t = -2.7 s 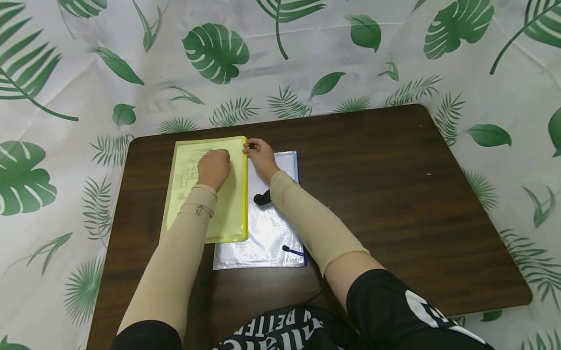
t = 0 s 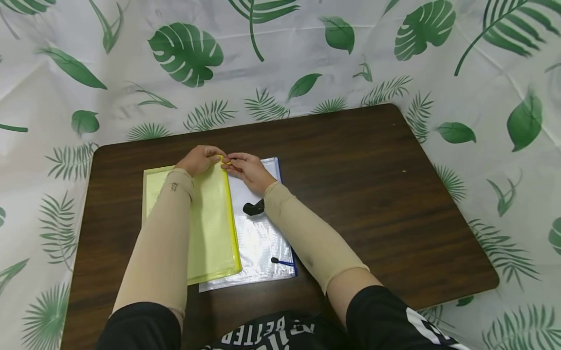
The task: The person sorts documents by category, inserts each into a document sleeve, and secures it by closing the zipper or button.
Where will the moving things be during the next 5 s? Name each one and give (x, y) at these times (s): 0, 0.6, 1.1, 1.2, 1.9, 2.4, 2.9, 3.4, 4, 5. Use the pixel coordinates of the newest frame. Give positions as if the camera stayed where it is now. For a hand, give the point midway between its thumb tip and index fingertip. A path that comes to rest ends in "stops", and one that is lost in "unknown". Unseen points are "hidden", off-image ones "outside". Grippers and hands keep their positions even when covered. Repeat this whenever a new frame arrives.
clear document sleeve with blue zipper: (245, 223) (245, 223) (245, 223) (245, 223) (245, 223) (245, 223) (245, 223) (245, 223) (245, 223) (242, 241)
right hand: (232, 158) (235, 172) (232, 177) (232, 178) (235, 179) (235, 180) (235, 181) (234, 189) (234, 189) (235, 199)

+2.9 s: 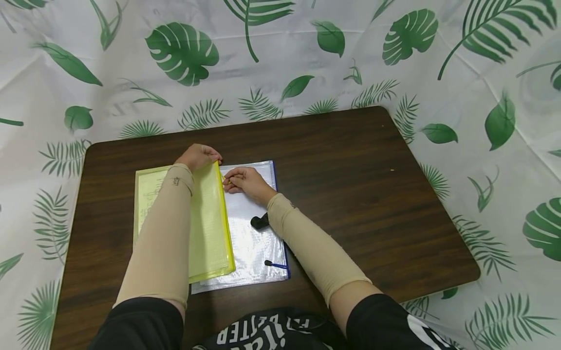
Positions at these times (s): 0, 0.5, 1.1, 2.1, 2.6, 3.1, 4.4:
clear document sleeve with blue zipper: (239, 227) (239, 227) (239, 227) (239, 234) (239, 234) (242, 242) (250, 248)
right hand: (230, 179) (229, 187) (229, 186) (230, 197) (230, 198) (231, 208) (233, 215)

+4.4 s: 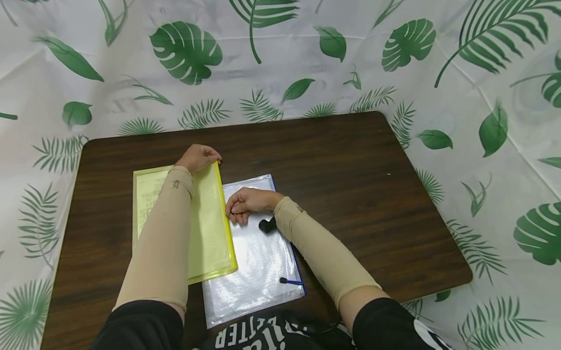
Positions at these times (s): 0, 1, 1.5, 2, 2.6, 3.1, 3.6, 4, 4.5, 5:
clear document sleeve with blue zipper: (249, 248) (249, 240) (249, 240) (261, 238) (264, 240) (266, 240) (266, 239) (266, 239) (265, 239) (267, 244)
right hand: (233, 215) (231, 205) (232, 206) (239, 210) (242, 212) (244, 209) (246, 213) (247, 214) (247, 220) (248, 220)

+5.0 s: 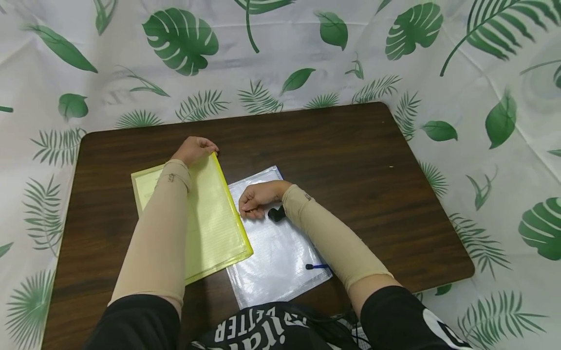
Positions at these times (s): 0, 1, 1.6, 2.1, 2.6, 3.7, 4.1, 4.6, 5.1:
clear document sleeve with blue zipper: (266, 238) (266, 238) (265, 238) (258, 233) (258, 233) (269, 234) (269, 233) (278, 240) (278, 240)
left hand: (218, 149) (219, 149) (217, 149) (215, 147) (204, 145) (199, 146) stops
right hand: (247, 214) (245, 213) (243, 212) (240, 204) (242, 204) (253, 201) (253, 201) (265, 208) (262, 207)

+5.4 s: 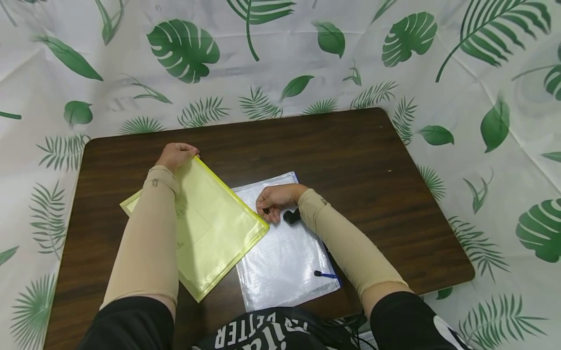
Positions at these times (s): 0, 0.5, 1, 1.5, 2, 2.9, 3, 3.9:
clear document sleeve with blue zipper: (278, 243) (278, 243) (278, 243) (283, 245) (283, 245) (289, 246) stops
right hand: (263, 212) (265, 216) (264, 213) (272, 214) (273, 216) (281, 219) stops

